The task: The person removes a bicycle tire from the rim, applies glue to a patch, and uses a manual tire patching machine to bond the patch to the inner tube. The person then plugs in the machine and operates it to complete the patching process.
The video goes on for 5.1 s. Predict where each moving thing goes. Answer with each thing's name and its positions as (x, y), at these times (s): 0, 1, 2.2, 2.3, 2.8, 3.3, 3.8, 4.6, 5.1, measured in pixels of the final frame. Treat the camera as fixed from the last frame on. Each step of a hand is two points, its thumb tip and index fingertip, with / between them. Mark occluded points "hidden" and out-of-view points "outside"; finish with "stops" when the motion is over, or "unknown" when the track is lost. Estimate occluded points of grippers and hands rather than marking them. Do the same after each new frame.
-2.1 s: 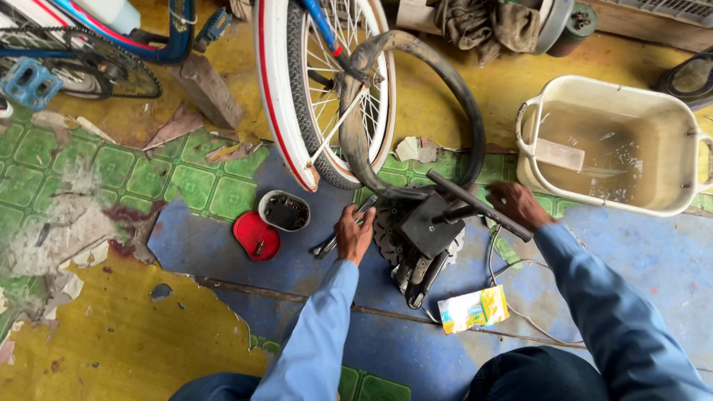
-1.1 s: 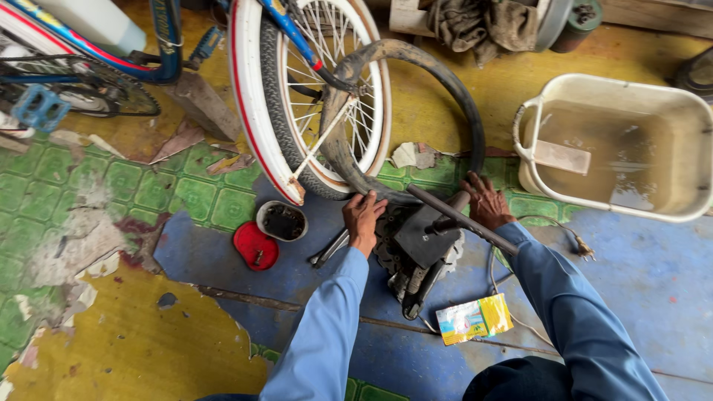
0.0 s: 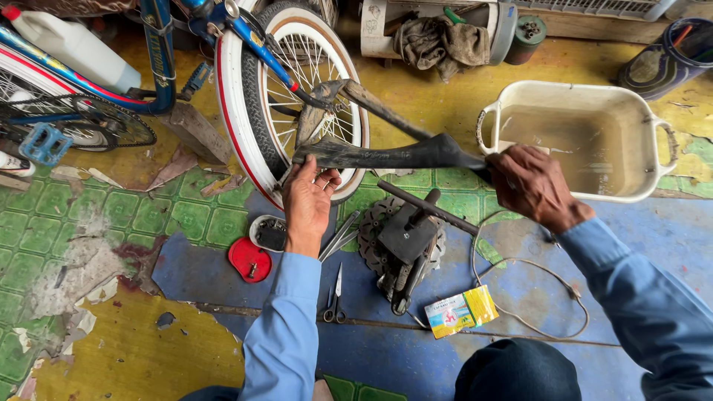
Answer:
black rubber inner tube: (429, 153) (411, 244) (410, 242) (410, 241) (394, 240) (394, 241) (396, 243) (393, 238) (395, 244)
tire patching press with T-handle: (405, 239) (405, 239) (405, 239) (406, 256) (391, 252) (377, 258) stops
metal tire levers: (339, 236) (339, 236) (339, 236) (339, 236) (339, 236) (339, 236) (339, 236) (339, 236) (334, 250)
left hand: (310, 157)/(314, 157) (331, 230)/(330, 218) (383, 221)/(381, 229) (383, 221)/(382, 230) (368, 238)/(368, 237) (368, 239)/(368, 238) (365, 240)/(367, 242) (377, 249)/(370, 245) (339, 257)/(328, 254)
right hand: (492, 173)/(490, 162) (436, 260)/(439, 259) (444, 234)/(447, 220) (443, 215)/(444, 197) (406, 214)/(405, 197) (431, 248)/(431, 228) (441, 248)/(436, 244) (437, 249)/(431, 234) (435, 246)/(428, 235)

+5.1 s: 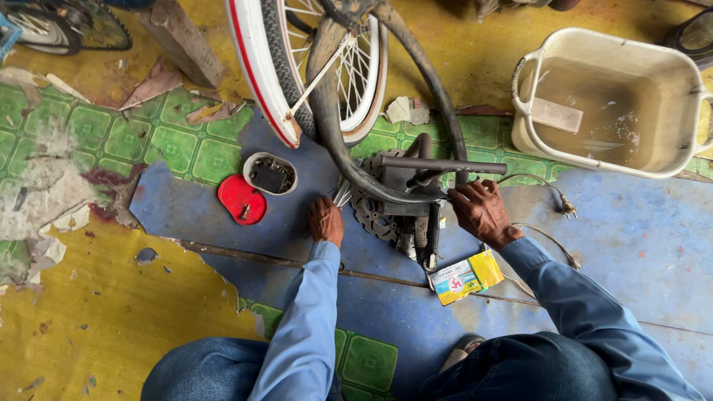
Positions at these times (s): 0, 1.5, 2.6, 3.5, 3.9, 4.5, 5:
black rubber inner tube: (408, 198) (412, 210) (469, 193) (432, 177) (432, 169) stops
metal tire levers: (340, 198) (327, 225) stops
left hand: (341, 206)/(329, 202) (391, 244)/(387, 227) (400, 212)/(413, 209) (389, 208)/(410, 206) (385, 203)/(406, 198) (334, 183)/(332, 190) (235, 207)/(236, 209)
right hand: (454, 204)/(449, 191) (447, 208)/(442, 199) (525, 180)/(532, 173) (481, 162)/(467, 149) (486, 168)/(468, 145) (541, 113)/(524, 86) (349, 266)/(334, 253)

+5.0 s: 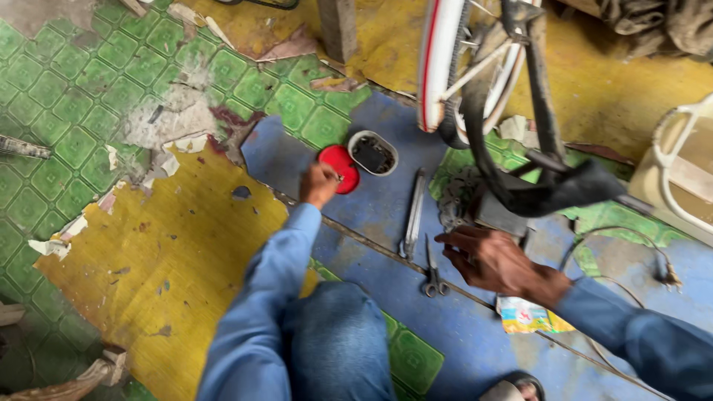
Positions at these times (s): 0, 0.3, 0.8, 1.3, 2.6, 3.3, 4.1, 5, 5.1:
small square metal plate: (371, 157) (371, 157) (377, 170) (366, 141) (364, 144) (360, 143) (359, 142) (365, 147) (365, 147)
left hand: (338, 173)/(337, 175) (345, 181)/(342, 171) (364, 170)/(376, 152) (358, 145)/(355, 140) (359, 149)/(354, 145) (359, 150)/(352, 148) (356, 149)/(351, 148) (359, 153)/(354, 151) (360, 154)/(354, 151)
right hand: (454, 256)/(441, 239) (393, 196)/(388, 172) (384, 194)/(378, 181) (396, 175)/(394, 169) (403, 173)/(396, 171) (379, 186)/(376, 177) (374, 188)/(385, 176) (396, 169)/(391, 158) (394, 169)/(390, 158)

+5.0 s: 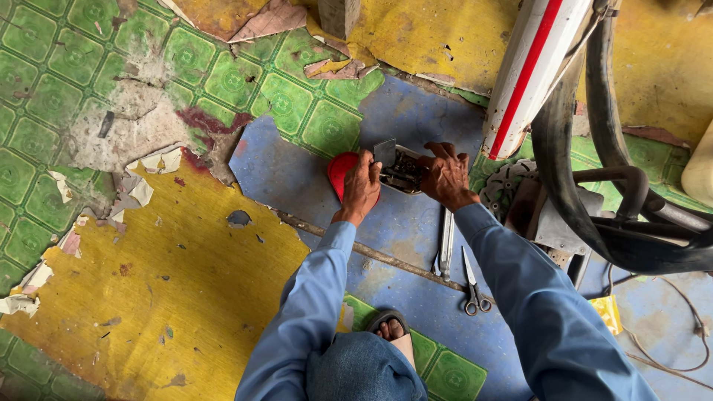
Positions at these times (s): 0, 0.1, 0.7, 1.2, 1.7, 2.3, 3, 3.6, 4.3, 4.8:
small square metal plate: (384, 153) (385, 153) (387, 154) (387, 153) (381, 150) (364, 146) stops
left hand: (380, 162)/(372, 159) (380, 163)/(372, 160) (380, 164)/(374, 160) (380, 163)/(374, 159) (379, 161)/(371, 158) (362, 158)/(361, 159) stops
right hand: (424, 177)/(417, 164) (422, 177)/(416, 164) (424, 172)/(421, 165) (422, 175)/(412, 165) (430, 164)/(428, 161) (410, 195)/(396, 188) (393, 207)/(393, 185) (407, 212)/(415, 170) (421, 186)/(400, 191) (414, 187)/(408, 195)

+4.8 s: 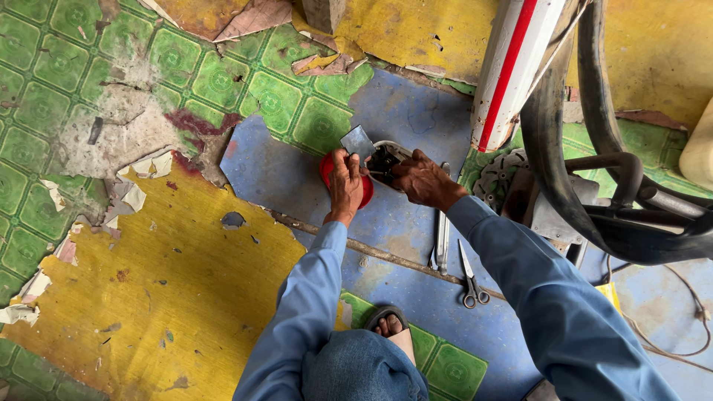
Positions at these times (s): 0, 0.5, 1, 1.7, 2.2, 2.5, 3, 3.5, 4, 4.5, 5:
small square metal plate: (358, 143) (390, 164) stops
small dark tire patch: hidden (418, 184) (466, 221) outside outside outside outside outside outside (706, 309) (657, 291)
left hand: (356, 155)/(354, 156) (381, 169)/(375, 163) (452, 217)/(455, 228) outside outside outside outside outside outside outside (679, 297)/(667, 292)
right hand: (407, 181)/(401, 189) (419, 179)/(418, 176) (476, 222)/(473, 219) (702, 303)/(707, 289) outside outside outside outside/(707, 295) outside/(712, 308) (695, 293)/(683, 294) (659, 288)/(645, 284)

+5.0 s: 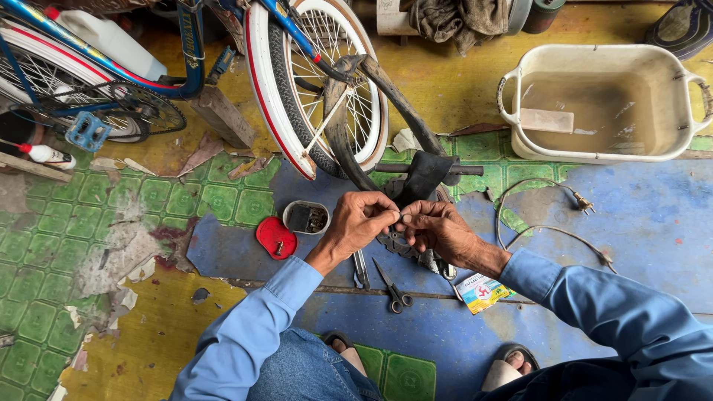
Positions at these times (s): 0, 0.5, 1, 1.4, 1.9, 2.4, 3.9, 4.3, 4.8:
left hand: (397, 214)/(397, 215) (400, 215)/(403, 216) (401, 210)/(402, 206) (406, 204)/(407, 181) (411, 210)/(416, 179) (419, 207)/(426, 173) (414, 180)/(409, 181) (420, 170)/(417, 179) (419, 175)/(418, 182)
right hand: (411, 218)/(404, 219) (418, 218)/(411, 219) (450, 200)/(445, 194) (437, 172)/(428, 163) (434, 173)/(427, 167) (445, 164)/(436, 156) (438, 167)/(441, 160) (436, 167)/(438, 162) (452, 157)/(444, 158)

